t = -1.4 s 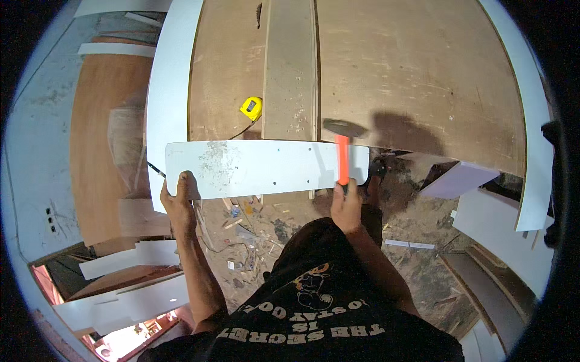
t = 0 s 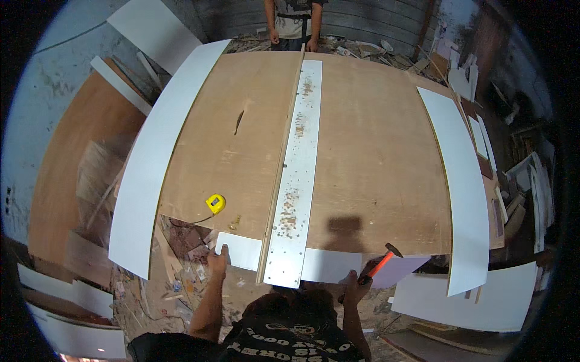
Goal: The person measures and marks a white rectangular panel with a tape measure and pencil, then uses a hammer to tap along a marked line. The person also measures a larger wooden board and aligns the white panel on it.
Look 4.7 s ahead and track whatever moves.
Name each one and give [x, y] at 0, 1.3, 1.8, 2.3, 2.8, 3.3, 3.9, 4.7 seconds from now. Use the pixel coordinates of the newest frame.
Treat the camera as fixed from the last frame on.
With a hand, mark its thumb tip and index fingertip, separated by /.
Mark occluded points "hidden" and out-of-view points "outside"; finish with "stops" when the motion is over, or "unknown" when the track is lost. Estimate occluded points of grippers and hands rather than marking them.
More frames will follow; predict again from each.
hammer with orange and black handle: [377, 267] [373, 225] [346, 223] stops
white rectangular panel with brown back: [463, 186] [463, 186] [463, 186] [463, 186] [460, 196] [419, 195] [420, 218] [418, 339]
black pen: hidden [221, 288] [201, 278] [240, 259] [349, 276] [359, 179] hidden hidden
left hand: [225, 246]/[224, 245] [218, 288]/[207, 273] [202, 277]/[207, 279] [238, 261]/[243, 265] [349, 278]/[349, 282] [358, 169]/[365, 178] [410, 166]/[413, 174] [365, 351]/[366, 338]
right hand: [353, 272]/[359, 274] [369, 244]/[376, 240] [325, 265]/[333, 258] [426, 294]/[423, 296] [455, 280]/[448, 278] [402, 251]/[387, 246] [413, 309]/[405, 303] outside

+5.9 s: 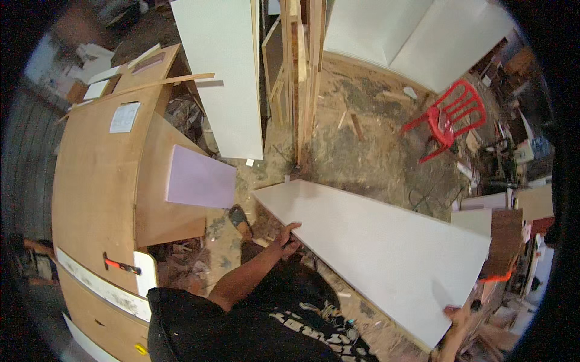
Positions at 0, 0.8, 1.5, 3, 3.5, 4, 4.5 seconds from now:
white rectangular panel with brown back: [381, 253] [315, 147] [271, 90] [216, 134] stops
long black pencil: [128, 102] [128, 102] hidden [127, 105] [125, 97] [126, 98] [132, 88]
left hand: [299, 223]/[302, 230] [265, 158]/[270, 162] [194, 176]/[198, 182] [159, 198]/[158, 199] [130, 131]/[123, 133] [131, 132]/[123, 133] [138, 171]/[144, 179]
right hand: [449, 307]/[452, 290] [297, 89]/[337, 58] [302, 28]/[324, 14] [142, 103]/[143, 101] [140, 97]/[144, 94] [140, 101]/[145, 95] [145, 95]/[148, 92]

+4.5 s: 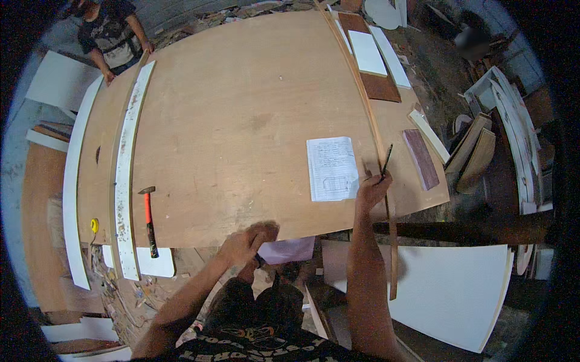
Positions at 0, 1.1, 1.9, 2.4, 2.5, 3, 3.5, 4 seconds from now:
yellow tape measure: [94, 225] [104, 212] [95, 273] [88, 242] [84, 242] [99, 264] [109, 293] [104, 333]
long black pencil: [387, 160] [108, 199] [87, 261] [79, 180] [80, 165] [88, 206] [82, 190] [87, 248]
left hand: [265, 236]/[259, 235] [143, 351]/[147, 350] [96, 275]/[100, 270] [82, 256]/[87, 254] [84, 258]/[88, 256] [93, 256]/[99, 260] [95, 289]/[100, 287] [101, 324]/[106, 322]
right hand: [378, 174]/[385, 171] [101, 215]/[105, 204] [96, 272]/[99, 264] [91, 224]/[93, 220] [73, 179]/[76, 182] [82, 214]/[85, 218] [69, 213]/[73, 212] [80, 261]/[84, 262]

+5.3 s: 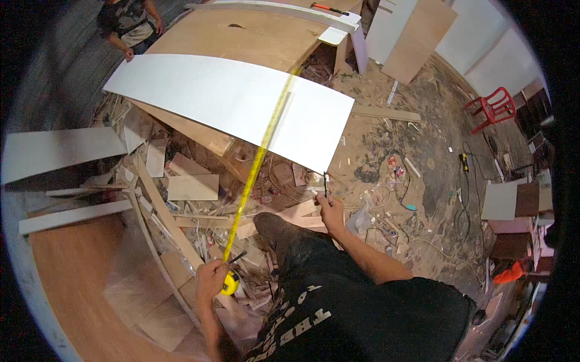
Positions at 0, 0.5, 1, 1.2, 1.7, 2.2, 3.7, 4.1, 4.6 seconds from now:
yellow tape measure: [228, 283] [176, 217] [155, 157] [156, 145] [137, 102] [116, 88] stops
black pen: [237, 258] [195, 203] [166, 154] [156, 133] [145, 102] [124, 87] stops
long black pencil: [325, 186] [306, 160] [293, 159] [292, 160] [231, 130] [188, 111] [148, 89] [143, 82] [141, 80]
left hand: [225, 267]/[224, 270] [185, 202]/[186, 206] [161, 146]/[157, 148] [160, 131]/[157, 134] [142, 97]/[142, 98] [123, 85]/[121, 85] stops
right hand: [319, 192]/[319, 193] [296, 158]/[292, 162] [285, 154]/[278, 152] [282, 150]/[275, 147] [220, 147]/[226, 149] [183, 109]/[188, 115] [148, 86]/[153, 88] [139, 82]/[141, 86] [134, 84]/[136, 88]

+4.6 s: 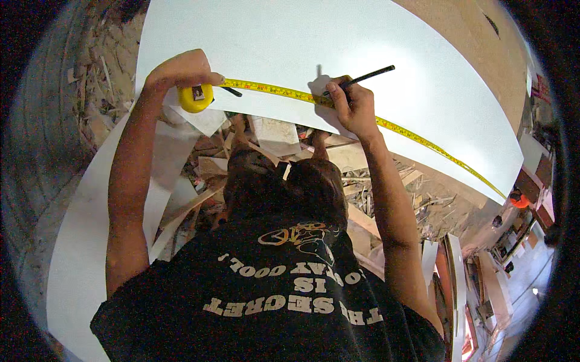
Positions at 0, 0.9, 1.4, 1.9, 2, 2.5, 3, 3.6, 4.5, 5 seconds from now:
yellow tape measure: [196, 96] [196, 96] [196, 96] [196, 95] [196, 96] [195, 97] [196, 92] [204, 87] [293, 175] [408, 198]
black pen: [230, 91] [230, 91] [231, 90] [231, 90] [231, 90] [231, 91] [232, 84] [235, 80] [323, 112] [386, 145]
long black pencil: [362, 78] [360, 80] [360, 80] [360, 80] [361, 82] [389, 154] [407, 165] [382, 171] [444, 189] [443, 207]
left hand: [220, 82]/[197, 84] [220, 80]/[195, 86] [217, 83]/[197, 86] [219, 80]/[197, 86] [219, 80]/[198, 86] [219, 80]/[194, 85] [219, 76]/[201, 77] [224, 74]/[206, 75] [323, 173]/[316, 168] [432, 191]/[424, 176]
right hand: [332, 85]/[331, 89] [330, 85]/[329, 88] [330, 86]/[330, 89] [329, 86]/[330, 88] [331, 88]/[331, 89] [380, 126]/[379, 116] [418, 147]/[417, 137] [382, 156]/[367, 147] [449, 175]/[441, 159] [437, 198]/[437, 174]

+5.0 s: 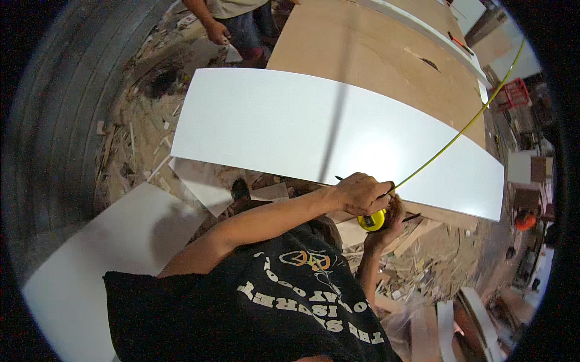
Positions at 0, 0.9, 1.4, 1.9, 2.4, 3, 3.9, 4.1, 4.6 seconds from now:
yellow tape measure: [372, 219] [435, 238] [439, 211] [452, 199] [424, 200] [316, 158] [373, 172] [380, 172] [383, 174]
black pen: [341, 179] hidden hidden hidden hidden hidden [223, 182] [232, 180] [236, 181]
long black pencil: [408, 219] hidden hidden hidden hidden [308, 153] [367, 164] [373, 165] [370, 168]
left hand: [386, 203]/[379, 196] [450, 94]/[444, 94] [211, 132]/[218, 140] [244, 143]/[229, 142] [265, 172]/[255, 172] [216, 139]/[203, 136] [256, 149]/[239, 140] [269, 152]/[256, 144] [276, 154]/[262, 147]
right hand: [396, 211]/[395, 197] [417, 228]/[416, 211] [437, 213]/[435, 201] [456, 206]/[452, 196] [426, 208]/[421, 198] [324, 168]/[316, 155] [383, 182]/[373, 165] [389, 182]/[381, 167] [392, 184]/[385, 168]

